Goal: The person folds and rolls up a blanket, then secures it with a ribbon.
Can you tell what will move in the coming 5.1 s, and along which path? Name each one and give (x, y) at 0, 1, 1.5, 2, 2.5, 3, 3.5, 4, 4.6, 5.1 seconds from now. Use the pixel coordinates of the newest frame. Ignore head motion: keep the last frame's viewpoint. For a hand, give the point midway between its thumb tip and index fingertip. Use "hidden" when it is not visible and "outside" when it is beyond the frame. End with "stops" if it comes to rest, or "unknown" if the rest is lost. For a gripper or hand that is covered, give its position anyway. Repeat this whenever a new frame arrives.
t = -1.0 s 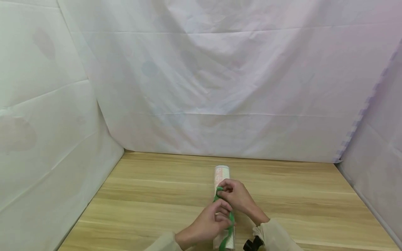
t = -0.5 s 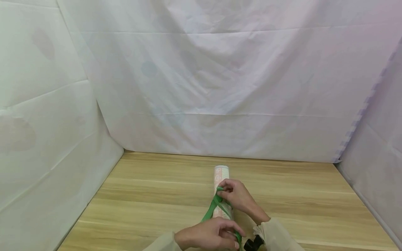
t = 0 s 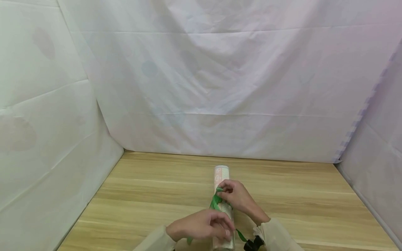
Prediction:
left hand: (232, 234) (216, 194) (218, 192) (215, 188) (217, 188) (220, 199) (222, 202) (220, 200) (219, 199) (219, 196)
right hand: (218, 195) (215, 196) (214, 196) (216, 206) (221, 207) (225, 205) (223, 201) (218, 195) stops

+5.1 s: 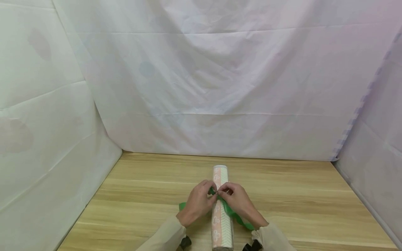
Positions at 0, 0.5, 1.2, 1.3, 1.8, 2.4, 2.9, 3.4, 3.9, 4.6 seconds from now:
left hand: (217, 195) (219, 194) (218, 194) (218, 194) (220, 194) (217, 192) (214, 192) (210, 194) (207, 196) (206, 198)
right hand: (218, 195) (219, 195) (221, 197) (220, 198) (222, 197) (225, 195) (229, 194) (235, 195) (238, 198) (239, 200)

